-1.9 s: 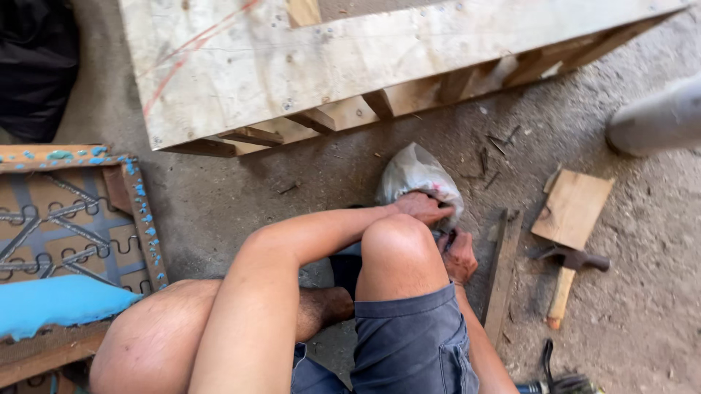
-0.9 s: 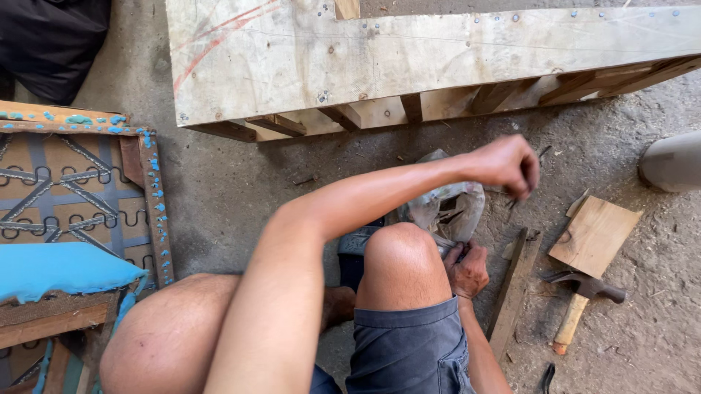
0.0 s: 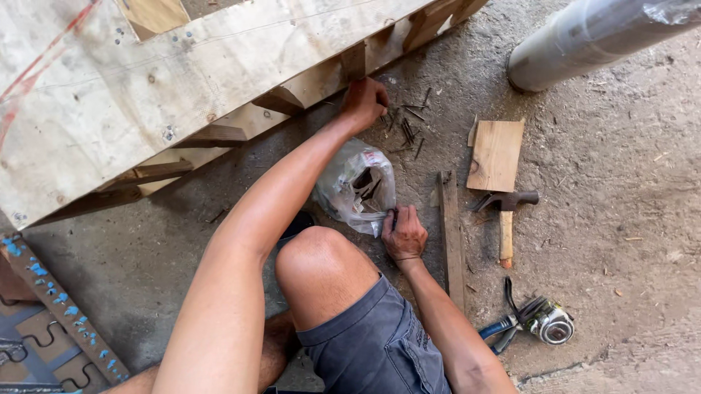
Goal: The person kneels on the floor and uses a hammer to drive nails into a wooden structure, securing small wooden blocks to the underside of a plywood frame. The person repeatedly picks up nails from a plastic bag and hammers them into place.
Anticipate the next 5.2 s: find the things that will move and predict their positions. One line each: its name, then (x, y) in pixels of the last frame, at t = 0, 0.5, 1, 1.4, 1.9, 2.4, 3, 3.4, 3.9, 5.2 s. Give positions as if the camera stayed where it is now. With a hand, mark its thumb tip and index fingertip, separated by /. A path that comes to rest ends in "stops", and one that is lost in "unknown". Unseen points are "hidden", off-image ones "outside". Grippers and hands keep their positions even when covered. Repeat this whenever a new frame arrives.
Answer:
claw hammer with wooden handle: (506, 220) (506, 220) (506, 220) (506, 220) (455, 206) (471, 207) (156, 185) outside outside outside
clear plastic bag of nails: (357, 188) (355, 184) (343, 193) (340, 187) (303, 203) stops
dark metal nail: hidden (393, 107) (405, 132) (220, 176) (72, 199) (68, 193) (65, 189) (70, 188) (83, 185) (88, 192)
left hand: (383, 110)/(384, 105) (394, 112)/(395, 105) (400, 117)/(409, 125) (213, 163)/(227, 169) (64, 200)/(67, 191) (67, 195)/(64, 186) (69, 193)/(64, 184) (77, 192)/(72, 185) (85, 188)/(82, 181) (90, 193)/(84, 187)
right hand: (390, 212)/(396, 206) (391, 209)/(397, 204) (392, 213)/(398, 206) (406, 208)/(414, 201) (468, 181)/(491, 167) (475, 166)/(491, 154) (277, 169)/(269, 133) (24, 239)/outside (0, 237)/outside outside

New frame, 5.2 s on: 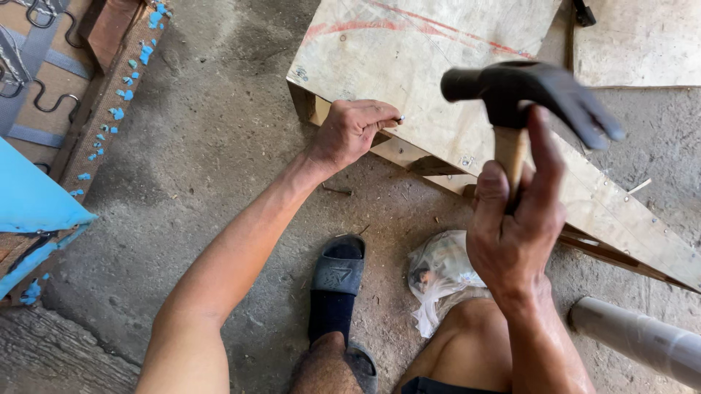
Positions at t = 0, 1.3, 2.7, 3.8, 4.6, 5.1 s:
claw hammer with wooden handle: (508, 140) (463, 149) (445, 141) (438, 150) (630, 178) (486, 155)
dark metal nail: (396, 121) (387, 111) stops
left hand: (391, 121)/(400, 117) (380, 129)/(382, 132) (374, 125)/(378, 121) (362, 134)/(391, 84) stops
right hand: (488, 161)/(524, 116) (458, 170)/(474, 124) (461, 169)/(489, 118) (433, 172)/(449, 130) (511, 176)/(502, 170) (448, 164)/(473, 126)

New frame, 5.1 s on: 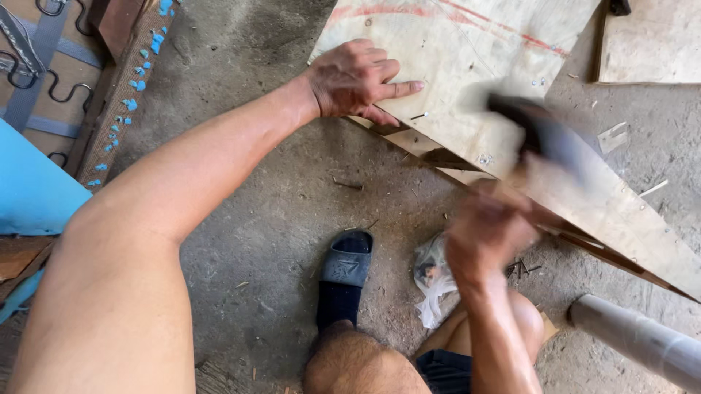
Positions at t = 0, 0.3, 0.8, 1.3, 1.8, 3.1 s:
claw hammer with wooden handle: (524, 170) (657, 240) (450, 145) (547, 187) (438, 149) (529, 135)
left hand: (384, 132)/(422, 87) (382, 131)/(418, 82) (385, 129)/(417, 80) (379, 134)/(416, 85) (381, 133)/(415, 81) (339, 183)/(340, 185)
right hand: (485, 175)/(515, 141) (508, 188)/(546, 157) (460, 178)/(482, 150) (469, 182)/(495, 153) (445, 175)/(463, 139) (520, 155)/(547, 115)

